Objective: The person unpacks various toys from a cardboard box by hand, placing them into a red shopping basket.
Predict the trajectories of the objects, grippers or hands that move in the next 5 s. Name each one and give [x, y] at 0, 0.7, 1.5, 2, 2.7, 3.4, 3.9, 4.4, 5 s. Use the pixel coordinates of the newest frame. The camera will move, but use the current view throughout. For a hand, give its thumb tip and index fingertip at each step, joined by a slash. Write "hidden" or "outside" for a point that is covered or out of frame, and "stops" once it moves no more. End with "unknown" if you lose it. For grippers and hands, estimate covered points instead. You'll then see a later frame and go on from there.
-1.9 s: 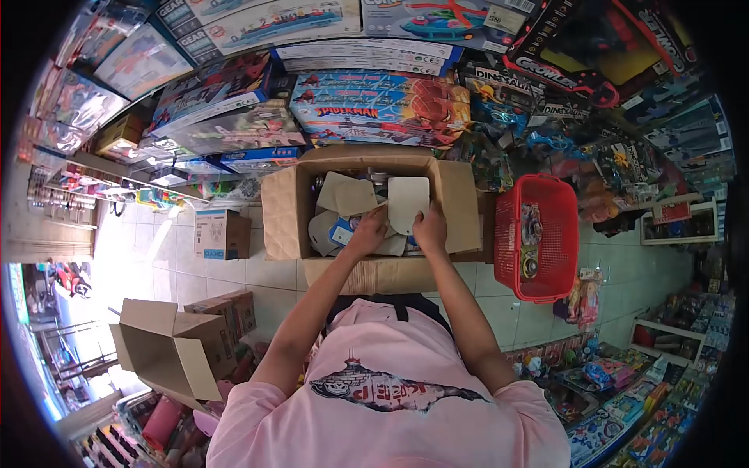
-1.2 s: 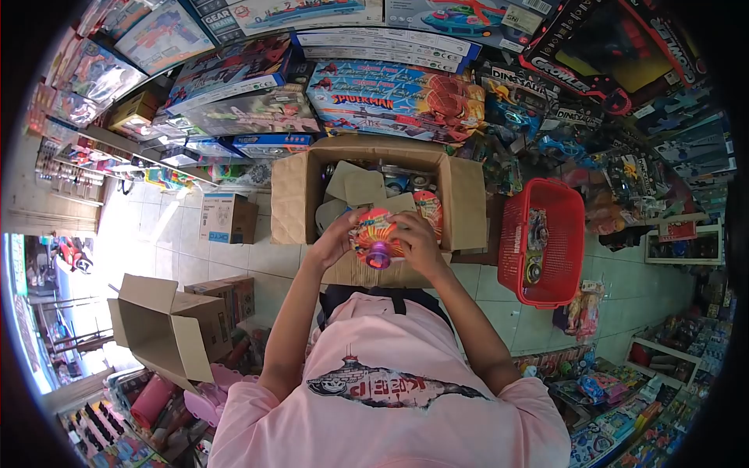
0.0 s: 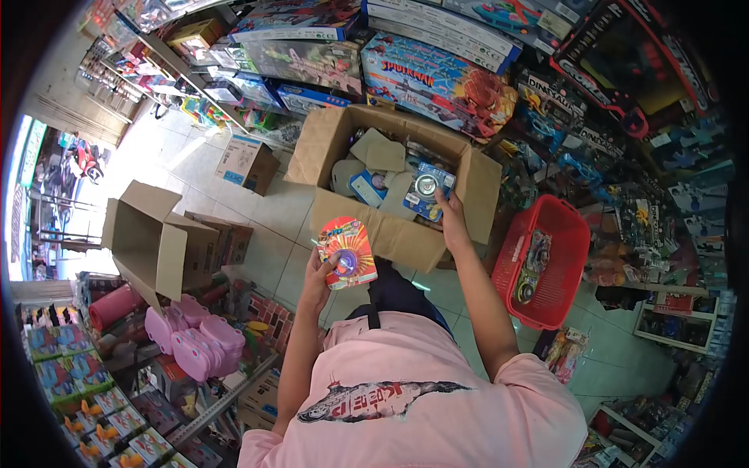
orange pack with purple yo-yo: [346, 252] [443, 308] [516, 264] [545, 261] [529, 282] [531, 288] stops
small blue pack with silver yo-yo: [428, 191] [503, 295] [497, 282] [508, 283] [503, 268] [503, 268] hidden hidden hidden
left hand: [336, 255]/[332, 240] [438, 322]/[430, 297] [515, 270]/[504, 258] [545, 268]/[532, 251] [524, 292]/[515, 280] [423, 304]/[414, 305] [361, 347]/[362, 351] [337, 333]/[338, 335] [316, 195]/[316, 190]
right hand: [436, 192]/[433, 185] [515, 305]/[511, 295] [510, 278]/[511, 276] [524, 276]/[529, 270] [529, 285]/[538, 277] [531, 309]/[535, 308] [476, 320]/[477, 323] [429, 280]/[430, 282] [378, 185]/[377, 182]

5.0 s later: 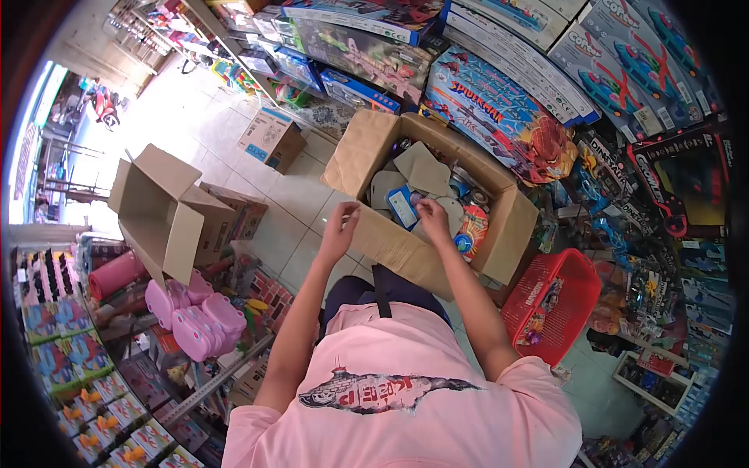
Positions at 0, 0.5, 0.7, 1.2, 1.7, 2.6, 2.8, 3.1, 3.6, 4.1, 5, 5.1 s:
large blue yo-yo pack: [403, 207] [404, 205] [407, 205] [432, 189] [384, 141] [348, 158] [363, 161] [383, 172] [448, 296] [492, 337] [541, 279] [537, 280]
small blue pack with silver yo-yo: hidden hidden hidden hidden hidden [423, 151] [418, 178] [431, 215] [474, 344] [499, 396] [551, 300] [543, 285]
left hand: [356, 212]/[357, 206] [397, 196]/[393, 190] [402, 188]/[396, 198] [411, 167]/[423, 178] [375, 143]/[382, 141] [343, 153]/[343, 155] [358, 156]/[357, 158] [379, 170]/[382, 168] [450, 293]/[451, 285] [493, 338]/[493, 327] [542, 275]/[538, 268] [538, 276]/[532, 268]
right hand: [417, 206]/[417, 202] [405, 209]/[412, 198] [405, 209]/[414, 196] [442, 193]/[451, 187] [418, 174]/[420, 171] [420, 167]/[430, 164] [427, 193]/[429, 198] [443, 237]/[447, 236] [466, 356]/[478, 344] [493, 407]/[501, 389] [547, 298]/[547, 299] [540, 286]/[543, 287]

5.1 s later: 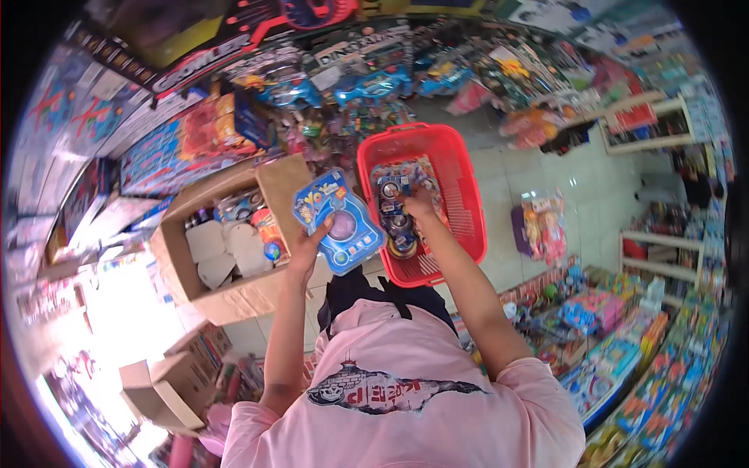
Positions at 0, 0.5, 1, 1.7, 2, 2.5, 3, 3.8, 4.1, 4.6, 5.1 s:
large blue yo-yo pack: [338, 221] [367, 246] [427, 204] [420, 187] stops
orange pack with blue yo-yo: [269, 235] [269, 235] [269, 235] [269, 235] [269, 235] [269, 235] [269, 235] [271, 241] [268, 245] [208, 230] [187, 281]
left hand: [328, 221]/[326, 214] [360, 246]/[351, 240] [418, 204]/[406, 198] [380, 230]/[374, 225] [345, 321]/[348, 329] [318, 354]/[321, 354] [266, 343]/[269, 340] [200, 263]/[195, 258] [233, 249]/[225, 248] [190, 249]/[205, 243] [173, 286]/[175, 277]
right hand: [393, 194]/[402, 188] [391, 197]/[402, 180] [439, 202]/[446, 191] [488, 186]/[487, 182] [452, 236]/[452, 231] [392, 268]/[397, 269] [297, 277]/[300, 271] [250, 240]/[254, 200] [246, 238]/[253, 225] [201, 229]/[204, 227] [231, 247]/[224, 223]

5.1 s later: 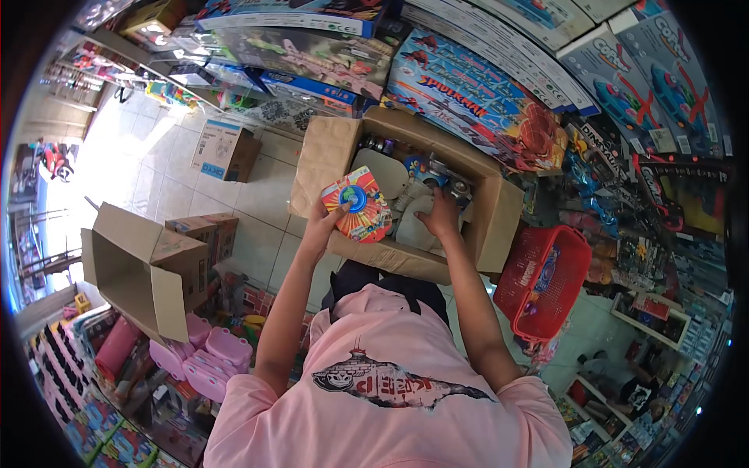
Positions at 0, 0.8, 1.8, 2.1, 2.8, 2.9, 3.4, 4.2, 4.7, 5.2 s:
orange pack with blue yo-yo: [357, 206] [367, 271] [400, 369] [415, 389] [482, 370] [492, 367] [527, 351] [516, 293] [532, 308] [532, 308]
orange pack with green yo-yo: [418, 222] [388, 252] [425, 381] [444, 399] [539, 349] [546, 329] [532, 312] [538, 309] stops
left hand: [348, 203]/[344, 190] [346, 264]/[348, 248] [395, 375]/[392, 357] [411, 398]/[405, 385] [484, 377]/[477, 365] [496, 373]/[488, 361] [533, 356]/[523, 348] [522, 293]/[506, 293] [496, 345]/[492, 337] [406, 373]/[407, 374]
right hand: [421, 211]/[435, 186] [411, 260]/[412, 258] [435, 384]/[424, 374] [451, 402]/[447, 391] [543, 352]/[551, 341] [549, 330]/[557, 318] [537, 314]/[533, 305] [525, 293]/[526, 290] [540, 307]/[542, 305] [482, 315]/[483, 304]

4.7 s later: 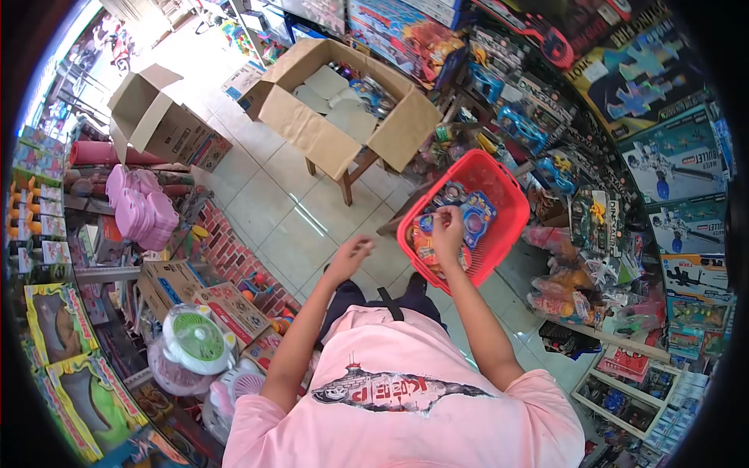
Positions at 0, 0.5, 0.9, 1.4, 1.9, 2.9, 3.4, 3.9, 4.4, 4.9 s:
bunch of grey-backed toy packs: hidden hidden [343, 118] [343, 118] [343, 118] [339, 122] [339, 100] [319, 125] [323, 208] [366, 217]
stack of rectangular beige-backed toy packs: hidden hidden [360, 128] [360, 128] [360, 128] [358, 135] [351, 98] [313, 121] [315, 237] [363, 255]
left hand: [372, 247]/[373, 241] [288, 306]/[290, 312] [262, 281]/[266, 284] [240, 148]/[239, 151] [324, 72]/[328, 63] [342, 114]/[359, 105] [341, 88]/[354, 89] [322, 107]/[336, 110] [319, 187]/[347, 190] [370, 207]/[389, 204]
right hand: [438, 216]/[440, 213] [376, 229]/[380, 218] [373, 254]/[379, 258] [365, 179]/[364, 183] [364, 123]/[372, 127] [353, 121]/[365, 143] [342, 92]/[356, 106] [309, 117]/[327, 132] [314, 225]/[329, 236] [363, 243]/[375, 252]

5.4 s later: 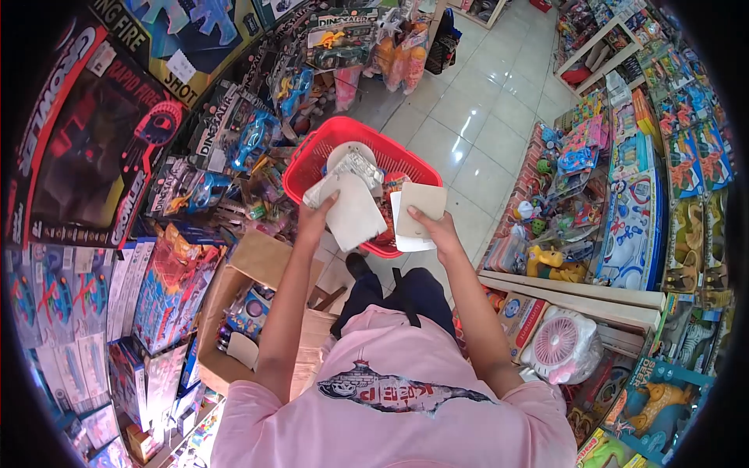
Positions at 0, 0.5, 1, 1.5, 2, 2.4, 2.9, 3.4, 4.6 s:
bunch of grey-backed toy packs: [348, 197] [338, 177] [335, 173] [327, 172] [327, 172] [327, 172] [327, 172] [327, 172] hidden
stack of rectangular beige-backed toy packs: [419, 216] [403, 191] [404, 190] [369, 186] stops
left hand: [338, 194]/[334, 183] [332, 169]/[326, 165] [325, 171]/[306, 160] [361, 180]/[351, 174] [364, 194]/[354, 181] [350, 221]/[338, 219] [359, 334]/[351, 336] [352, 404]/[354, 404] [231, 393]/[225, 391]
right hand: [411, 211]/[415, 207] [395, 184]/[399, 183] [395, 184]/[399, 184] [365, 177]/[369, 178] [370, 186]/[383, 190] [395, 201]/[400, 188] [439, 309]/[446, 310] [465, 329]/[466, 332] [266, 332]/[263, 328]

